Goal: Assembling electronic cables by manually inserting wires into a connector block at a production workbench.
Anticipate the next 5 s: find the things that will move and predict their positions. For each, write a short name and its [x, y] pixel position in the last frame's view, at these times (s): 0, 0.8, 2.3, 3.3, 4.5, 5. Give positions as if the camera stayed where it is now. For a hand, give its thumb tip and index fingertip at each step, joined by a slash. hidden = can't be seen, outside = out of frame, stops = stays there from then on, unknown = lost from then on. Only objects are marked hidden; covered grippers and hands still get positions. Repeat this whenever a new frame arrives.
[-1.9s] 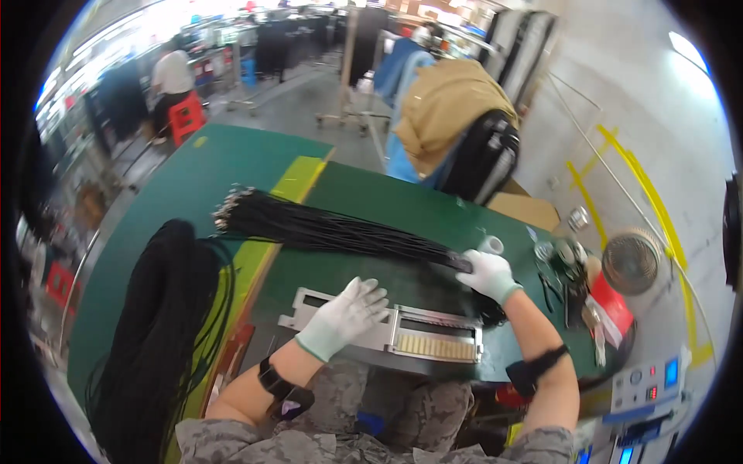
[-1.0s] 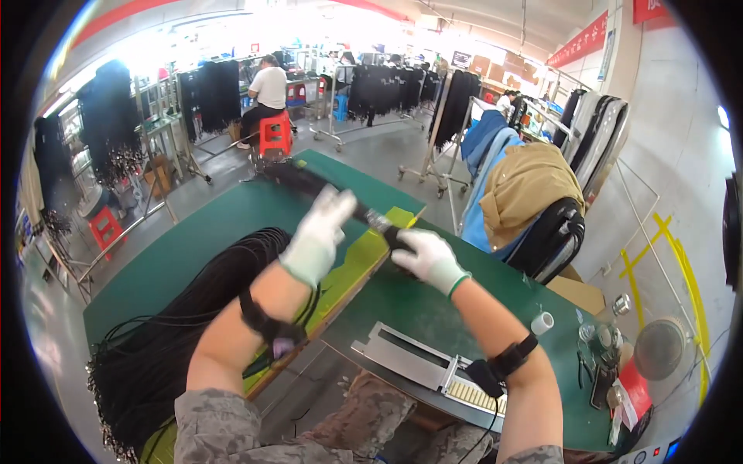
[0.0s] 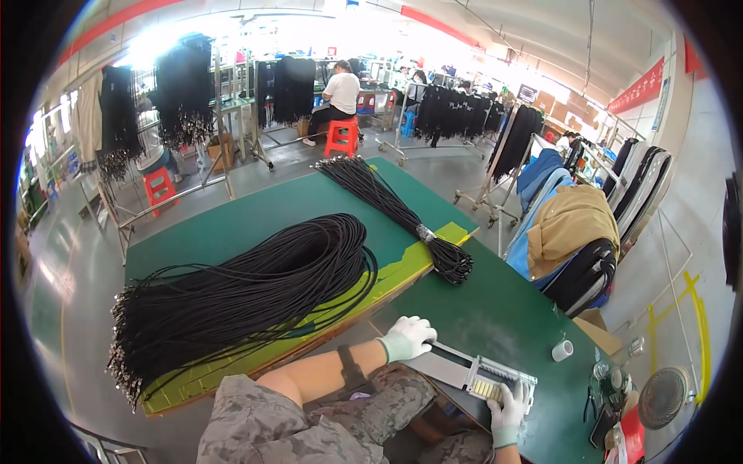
white work glove: hidden hidden [506, 427] [523, 409] [500, 427] [498, 429]
left hand: [427, 348]/[429, 342] outside [469, 419]/[493, 449] [462, 453]/outside [455, 342]/outside [473, 335]/outside
right hand: [487, 404]/[503, 386] [498, 369]/[509, 359] [537, 401]/[526, 402] [529, 402]/[519, 404] stops

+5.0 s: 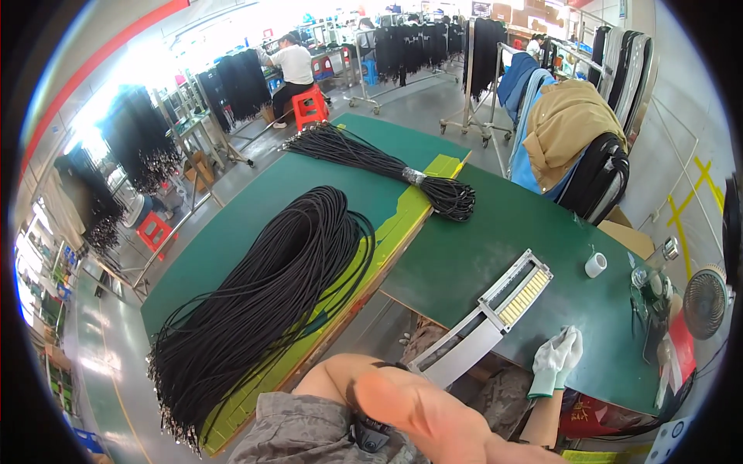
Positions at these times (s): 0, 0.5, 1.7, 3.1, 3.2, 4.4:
left hand: [427, 382]/outside [366, 377]/outside [499, 326]/[501, 334] outside outside [230, 346]/outside

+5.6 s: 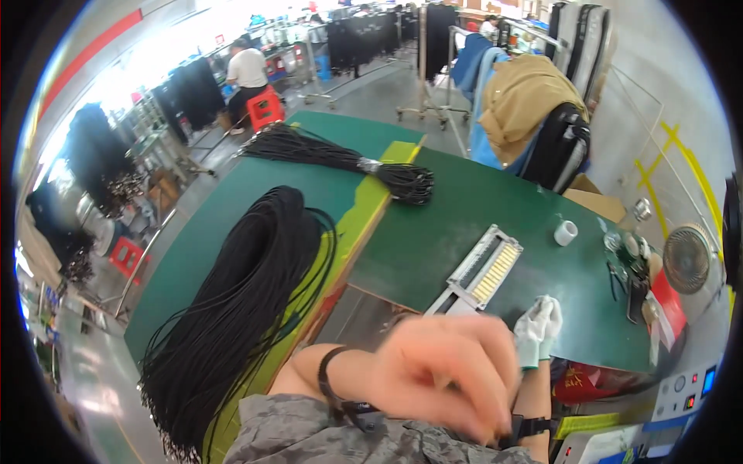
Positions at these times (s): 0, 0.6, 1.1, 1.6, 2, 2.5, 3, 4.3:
white work glove: [532, 334] [536, 327] [535, 324] [530, 341] [513, 340] [465, 314] [475, 320] hidden
left hand: [479, 412]/[485, 411] outside outside outside [493, 371]/[493, 360] [465, 321]/[461, 315] [473, 350]/[484, 340] [482, 281]/[494, 274]
right hand: [547, 297]/[539, 302] [548, 296]/[539, 303] [547, 297]/[538, 302] [552, 297]/[544, 301] [552, 294]/[545, 292] [517, 326]/[528, 312] [487, 336]/[489, 334] [419, 368]/[427, 366]

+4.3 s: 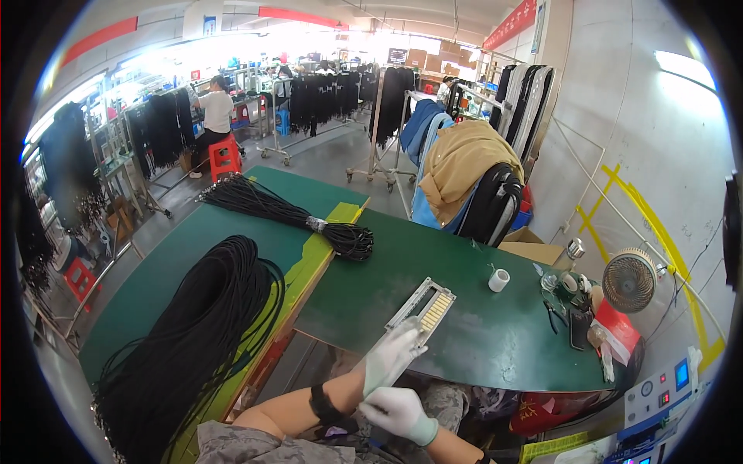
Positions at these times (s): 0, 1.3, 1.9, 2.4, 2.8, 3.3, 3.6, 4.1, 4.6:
metal connector block fixture: [406, 329] [400, 344] stops
handful of loose black cables: hidden hidden hidden [186, 315] [184, 315] [182, 317] [182, 318] [184, 318] [169, 322]
left hand: [416, 327]/[428, 321] [333, 336]/[331, 317] [249, 266]/[229, 263] [223, 260]/[229, 262] [215, 263]/[219, 260] [211, 264]/[216, 262] [213, 265]/[217, 263] [233, 269]/[222, 266] [206, 257]/[206, 259]
right hand: [363, 405]/[369, 403] [418, 330]/[431, 308] [425, 330]/[433, 314] [428, 330]/[432, 315] stops

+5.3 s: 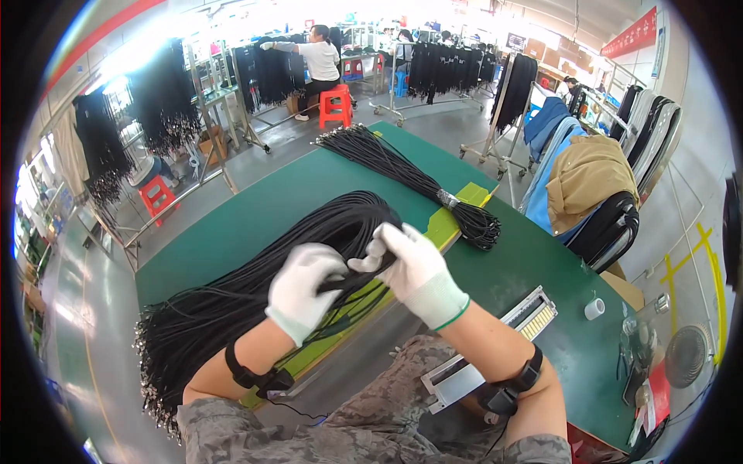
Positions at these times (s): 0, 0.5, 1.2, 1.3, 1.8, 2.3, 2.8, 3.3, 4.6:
handful of loose black cables: [342, 276] [352, 258] [522, 350] [548, 369] [575, 386] [579, 382] [578, 378] [584, 364] [584, 364]
left hand: [341, 283]/[336, 249] [211, 263]/[213, 243] [396, 272]/[397, 260] [467, 310]/[471, 297] [524, 350]/[535, 339] [471, 349]/[488, 318] [463, 364]/[474, 339] [495, 324]/[493, 317] [499, 337]/[502, 328]
right hand: [386, 225]/[372, 236] [520, 195]/[495, 209] [625, 361]/[622, 359] [644, 379]/[643, 377] [531, 357]/[547, 333] [529, 351]/[539, 341] [527, 339]/[537, 331] [523, 345]/[530, 339] [519, 361]/[521, 359]

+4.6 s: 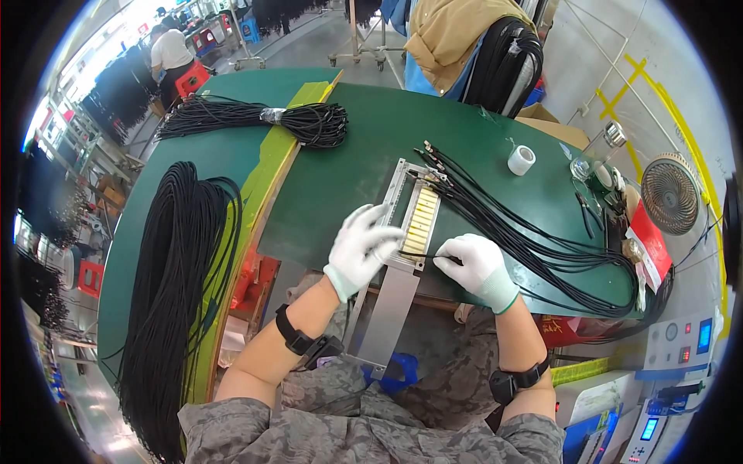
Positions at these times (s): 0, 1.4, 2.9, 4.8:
single black cable: hidden [511, 282] [525, 289] hidden
left hand: [392, 243]/[393, 230] [382, 226]/[374, 225] [389, 230]/[385, 226] [412, 250]/[412, 237]
right hand: [437, 261]/[441, 258] [426, 254]/[433, 251] [452, 217]/[456, 212] [454, 216]/[459, 212]

